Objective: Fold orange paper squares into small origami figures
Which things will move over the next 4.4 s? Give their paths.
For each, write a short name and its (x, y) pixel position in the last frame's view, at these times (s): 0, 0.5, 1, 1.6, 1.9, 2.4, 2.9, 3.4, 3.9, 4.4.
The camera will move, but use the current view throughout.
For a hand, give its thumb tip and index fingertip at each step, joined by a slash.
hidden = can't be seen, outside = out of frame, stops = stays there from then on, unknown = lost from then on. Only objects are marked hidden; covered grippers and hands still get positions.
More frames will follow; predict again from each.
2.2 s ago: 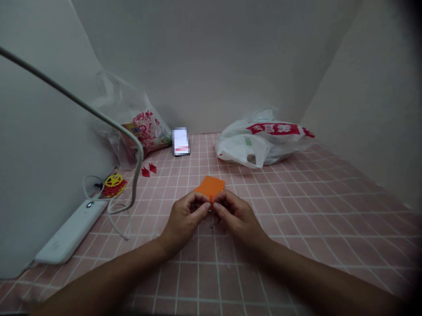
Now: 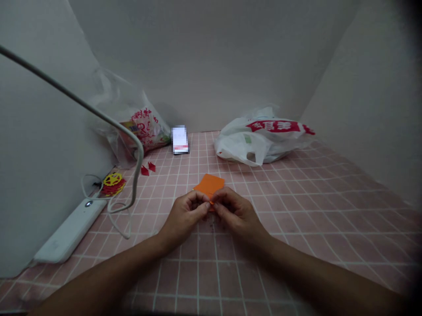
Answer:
left hand: (212, 204)/(209, 205) (211, 204)/(212, 207) (212, 203)/(212, 207) (212, 203)/(210, 209) (213, 205)/(211, 211) (211, 202)/(209, 208) (206, 198)/(204, 202) (206, 203)/(203, 197) (208, 202)/(204, 191) (213, 205)/(210, 211)

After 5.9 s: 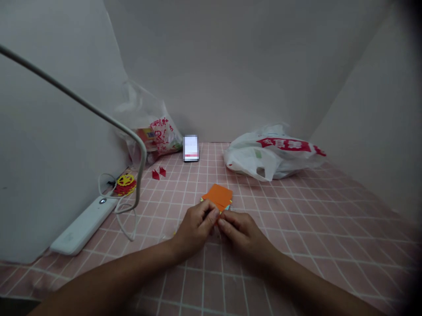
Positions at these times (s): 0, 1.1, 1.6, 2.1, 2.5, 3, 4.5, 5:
left hand: (220, 210)/(217, 222) (221, 211)/(216, 210) (222, 213)/(218, 211) (221, 215)/(215, 209) (220, 211)/(217, 209) (217, 204)/(217, 209) (219, 206)/(215, 205) (219, 204)/(219, 209)
right hand: (217, 221)/(224, 236) (224, 207)/(226, 219) (227, 211)/(226, 214) (224, 214)/(224, 217) (227, 211)/(227, 213) (228, 210)/(224, 213) stops

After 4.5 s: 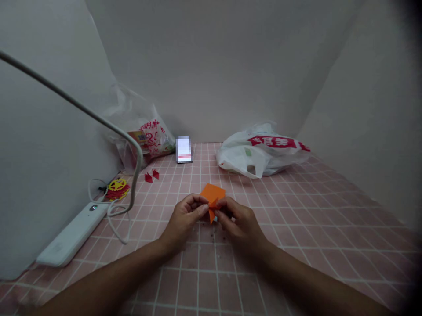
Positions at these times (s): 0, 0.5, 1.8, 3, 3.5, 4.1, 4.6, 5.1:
left hand: (210, 205)/(207, 205) (210, 204)/(210, 209) (211, 207)/(209, 215) (211, 207)/(209, 215) (213, 211)/(208, 209) (213, 214)/(212, 211) stops
right hand: (217, 211)/(215, 212) (218, 210)/(213, 212) (217, 212)/(212, 216) (212, 207)/(217, 214) (216, 202)/(220, 209) stops

